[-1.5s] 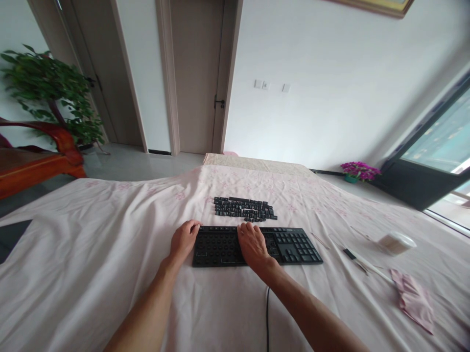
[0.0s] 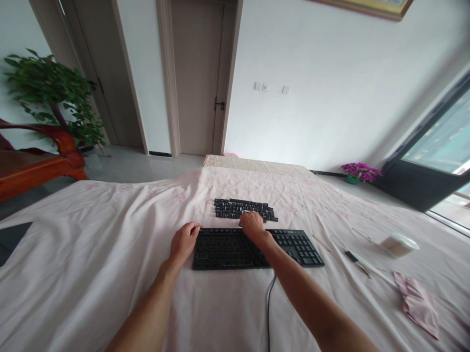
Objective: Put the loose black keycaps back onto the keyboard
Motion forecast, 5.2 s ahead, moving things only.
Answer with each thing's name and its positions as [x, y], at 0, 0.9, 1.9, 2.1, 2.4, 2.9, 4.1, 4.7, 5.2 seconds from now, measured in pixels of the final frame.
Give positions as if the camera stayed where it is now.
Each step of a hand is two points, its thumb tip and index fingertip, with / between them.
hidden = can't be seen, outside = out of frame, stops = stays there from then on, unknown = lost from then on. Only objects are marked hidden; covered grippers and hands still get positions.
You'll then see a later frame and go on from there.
right hand: [244, 222]/[243, 223] [248, 226]/[244, 226] [252, 238]/[243, 229] [250, 239]/[243, 228] [252, 237]/[243, 229] [251, 218]/[252, 224] [248, 221]/[247, 224] [252, 229]/[249, 232] [252, 232]/[250, 236]

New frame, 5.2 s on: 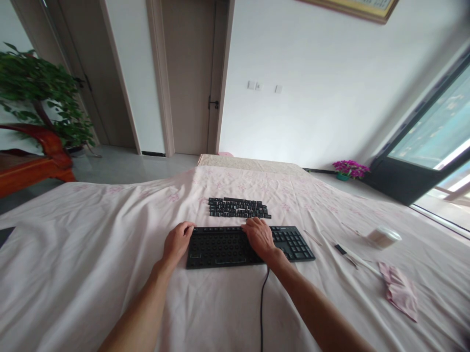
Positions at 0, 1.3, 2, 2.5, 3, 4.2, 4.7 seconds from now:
right hand: [245, 230]/[244, 233] [247, 218]/[247, 222] [245, 221]/[243, 222] [253, 225]/[250, 225] [252, 228]/[251, 231] [255, 216]/[252, 219] [250, 219]/[249, 222]

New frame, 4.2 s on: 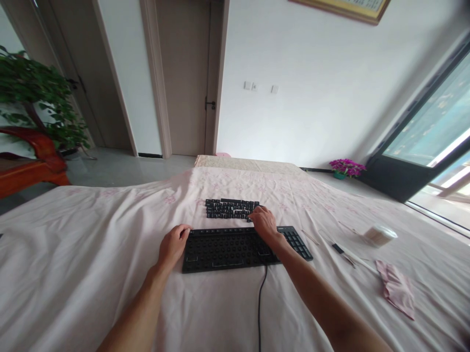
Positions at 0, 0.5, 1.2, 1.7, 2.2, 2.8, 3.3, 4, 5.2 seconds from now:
right hand: [252, 217]/[250, 220] [247, 219]/[247, 223] [247, 219]/[245, 221] [255, 227]/[251, 229] [253, 228]/[252, 232] [260, 239]/[249, 231] [265, 238]/[254, 224] [263, 236]/[255, 224] [267, 229]/[261, 222]

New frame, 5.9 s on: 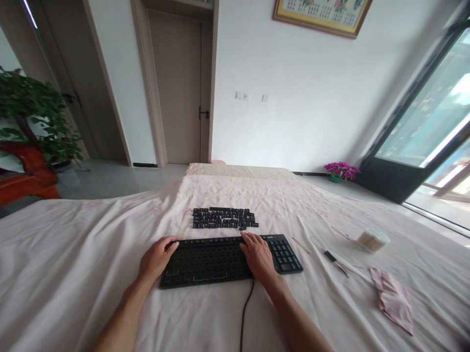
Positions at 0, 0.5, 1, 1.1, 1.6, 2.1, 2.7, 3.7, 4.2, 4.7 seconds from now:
right hand: [244, 243]/[241, 233] [242, 227]/[240, 229] [241, 226]/[240, 230] [240, 228]/[240, 231] [240, 229]/[237, 231] [249, 234]/[245, 233] [245, 237]/[243, 241] [249, 227]/[246, 228] stops

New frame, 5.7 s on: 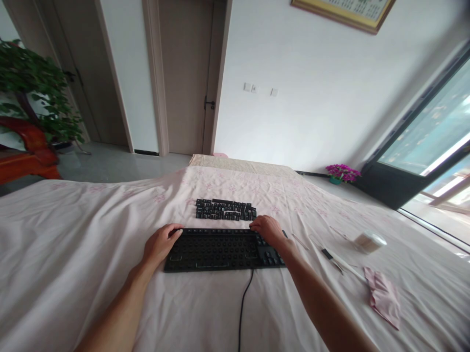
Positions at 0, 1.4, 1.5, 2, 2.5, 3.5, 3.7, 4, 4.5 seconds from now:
left hand: [179, 230]/[183, 228] [179, 231]/[183, 228] [178, 231]/[183, 228] [199, 246]/[200, 228] [207, 248]/[205, 226] [214, 242]/[213, 224] [192, 231]/[194, 218] [177, 236]/[183, 227] [177, 233]/[184, 226]
right hand: [253, 226]/[250, 226] [260, 240]/[249, 230] [264, 237]/[255, 227] [255, 244]/[257, 228] [257, 242]/[258, 228] [264, 238]/[263, 226] [264, 238]/[264, 226] [264, 238]/[264, 227] [246, 226]/[243, 221]

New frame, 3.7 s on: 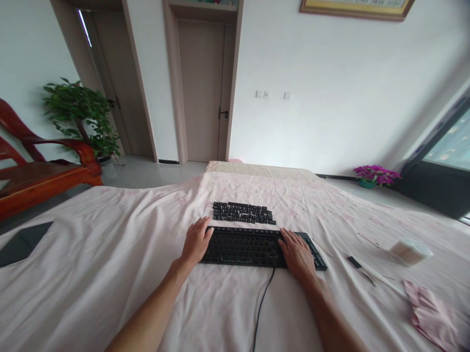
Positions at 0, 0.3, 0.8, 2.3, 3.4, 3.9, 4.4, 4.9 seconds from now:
small black keycap: hidden hidden hidden [204, 220] [201, 228] [199, 228] [206, 230] [202, 229]
left hand: [210, 230]/[212, 219] [197, 235]/[202, 228] [197, 232]/[203, 226] [197, 224]/[200, 215] [203, 230]/[203, 225] [202, 231]/[202, 226] [191, 234]/[196, 229] [191, 234]/[195, 230]
right hand: [281, 241]/[280, 230] [281, 241]/[280, 230] [261, 227]/[259, 224] [205, 216]/[206, 218] [204, 227]/[201, 231] [203, 228]/[201, 232] [207, 230]/[206, 228] [203, 232]/[204, 235]

